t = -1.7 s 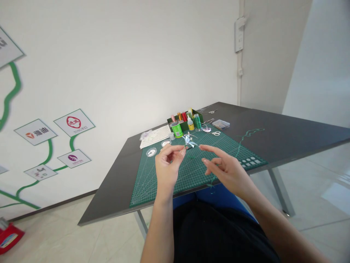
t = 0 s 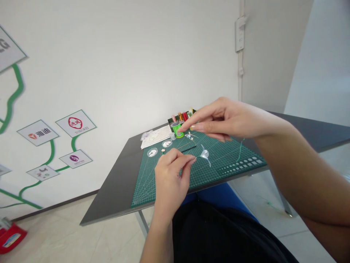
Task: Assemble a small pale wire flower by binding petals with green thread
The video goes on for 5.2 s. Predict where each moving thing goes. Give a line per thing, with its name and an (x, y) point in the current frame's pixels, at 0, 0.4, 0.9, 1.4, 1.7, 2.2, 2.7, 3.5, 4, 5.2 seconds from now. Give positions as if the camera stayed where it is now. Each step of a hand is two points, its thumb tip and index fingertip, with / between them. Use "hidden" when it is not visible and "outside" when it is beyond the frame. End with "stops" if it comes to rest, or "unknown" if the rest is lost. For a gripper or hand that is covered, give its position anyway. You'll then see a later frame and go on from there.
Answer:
pale blue wire flower sprig: (204, 155) (203, 155) (198, 152) (189, 146) (187, 146) (191, 148) (198, 154) (190, 149) (186, 148) (181, 148)
green binding thread: (240, 152) (239, 153) (217, 177) (214, 185) (213, 183) (211, 177) (241, 155) (225, 177) (219, 186) (207, 195)
left hand: (191, 159)/(197, 160) (191, 160)/(196, 160) (186, 158)/(192, 157) (180, 153)/(183, 153) (176, 151)/(179, 152) (179, 153)/(183, 153) (182, 159)/(189, 158) (179, 156)/(183, 157) (182, 155)/(183, 156) (178, 157)/(180, 157)
right hand: (193, 132)/(183, 130) (187, 137)/(177, 137) (193, 151)/(184, 151) (200, 171)/(190, 173) (207, 185)/(193, 184) (216, 177)/(201, 185) (192, 131)/(176, 134) (190, 157)/(179, 157) (196, 172)/(186, 175) (212, 160)/(208, 149)

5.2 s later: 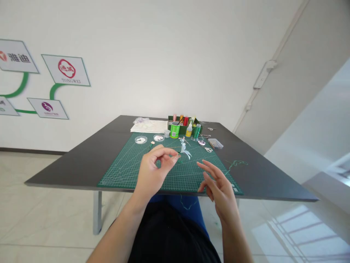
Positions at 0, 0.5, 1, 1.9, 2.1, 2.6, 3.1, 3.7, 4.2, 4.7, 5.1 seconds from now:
pale blue wire flower sprig: (184, 150) (179, 156) (182, 164) (183, 163) (183, 164) (184, 167) (186, 169) (187, 169) (185, 165) (178, 156) (165, 135)
green binding thread: (185, 204) (175, 199) (181, 198) (184, 202) (184, 199) (190, 179) (186, 176) hidden hidden (184, 189) (181, 161)
left hand: (178, 157)/(179, 157) (172, 160)/(174, 161) (175, 164)/(174, 168) (175, 166)/(174, 173) (175, 168)/(173, 174) (176, 170)/(174, 176) (177, 172)/(176, 178) (178, 172)/(179, 177) (176, 170)/(176, 175) (174, 161)/(173, 164) (164, 141)/(163, 142)
right hand: (204, 173)/(202, 161) (173, 174)/(170, 160) (183, 175)/(175, 172) (188, 185)/(179, 181) (189, 185)/(181, 184) (193, 183)/(183, 184) (191, 152)/(184, 150) (179, 144)/(173, 144) (179, 159)/(175, 160) (181, 169)/(176, 170) (188, 161)/(184, 162)

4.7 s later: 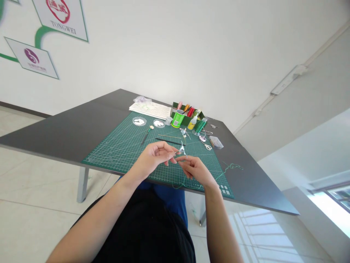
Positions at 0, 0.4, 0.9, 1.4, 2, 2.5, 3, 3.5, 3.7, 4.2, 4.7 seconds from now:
pale blue wire flower sprig: (182, 149) (171, 122) (146, 101) (162, 115) (182, 126) (185, 132) (177, 143) (178, 129) (175, 131) (181, 142) (186, 151)
green binding thread: (178, 184) (180, 154) (214, 166) (229, 164) stops
left hand: (176, 154)/(173, 157) (168, 128)/(166, 129) (143, 111)/(141, 111) (157, 117)/(155, 118) (183, 125)/(179, 125) (182, 133)/(179, 133) (173, 146)/(171, 146) (176, 131)/(173, 130) (172, 133)/(169, 132) (176, 143)/(174, 142) (181, 152)/(180, 152)
right hand: (179, 163)/(172, 162) (188, 156)/(182, 155) (209, 153)/(204, 152) (230, 149)/(234, 148) (179, 133)/(176, 126) (183, 136)/(181, 138) (179, 153)/(173, 153) (182, 141)/(176, 139) (182, 142)/(176, 140) (189, 142)/(184, 142) (190, 139)/(183, 135)

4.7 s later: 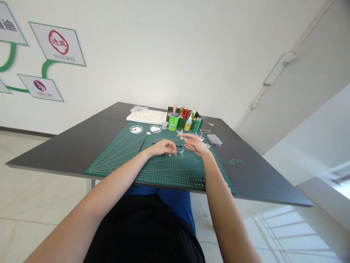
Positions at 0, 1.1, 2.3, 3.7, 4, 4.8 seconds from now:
pale blue wire flower sprig: (181, 152) (177, 133) (179, 134) (188, 132) (197, 132) (194, 131)
left hand: (177, 154)/(175, 153) (171, 136)/(169, 136) (174, 139)/(172, 138) (169, 137)/(169, 139) (167, 143)/(168, 142) (165, 141)/(165, 140)
right hand: (183, 139)/(177, 137) (184, 141)/(182, 139) (175, 141)/(172, 136) (184, 132)/(185, 133) (191, 131)/(193, 132) (188, 132)/(190, 133)

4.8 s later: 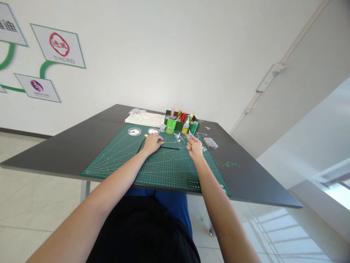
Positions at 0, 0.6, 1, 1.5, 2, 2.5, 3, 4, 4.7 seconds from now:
pale blue wire flower sprig: (191, 134) (190, 134) (191, 134) (186, 136) (186, 137) (185, 137) (183, 136) (181, 136) (179, 136)
thin black stick: (169, 148) (169, 149) (168, 141) (172, 139) stops
left hand: (163, 143)/(163, 142) (167, 148)/(166, 149) (163, 141)/(163, 142) (167, 141)/(168, 141) (167, 141)/(169, 142) (169, 143)/(171, 144) (172, 143)/(173, 148) (176, 139)/(175, 143) (173, 140)/(173, 144)
right hand: (185, 135)/(187, 136) (185, 135)/(187, 136) (186, 135)/(188, 136) (182, 136)/(184, 137) (181, 137)/(182, 137) (181, 137)/(182, 138) (180, 137)/(182, 139) (178, 137)/(177, 137) (175, 139)/(177, 140)

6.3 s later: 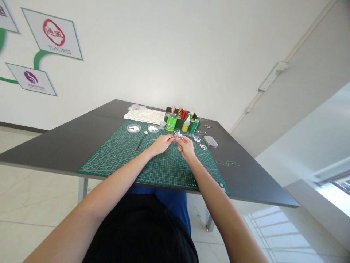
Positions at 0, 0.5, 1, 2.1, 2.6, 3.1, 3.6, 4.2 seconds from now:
right hand: (175, 138)/(175, 137) (179, 135)/(180, 135) (179, 136)/(182, 138) (177, 138)/(178, 137) (177, 138)/(178, 137) (178, 137)/(179, 137) stops

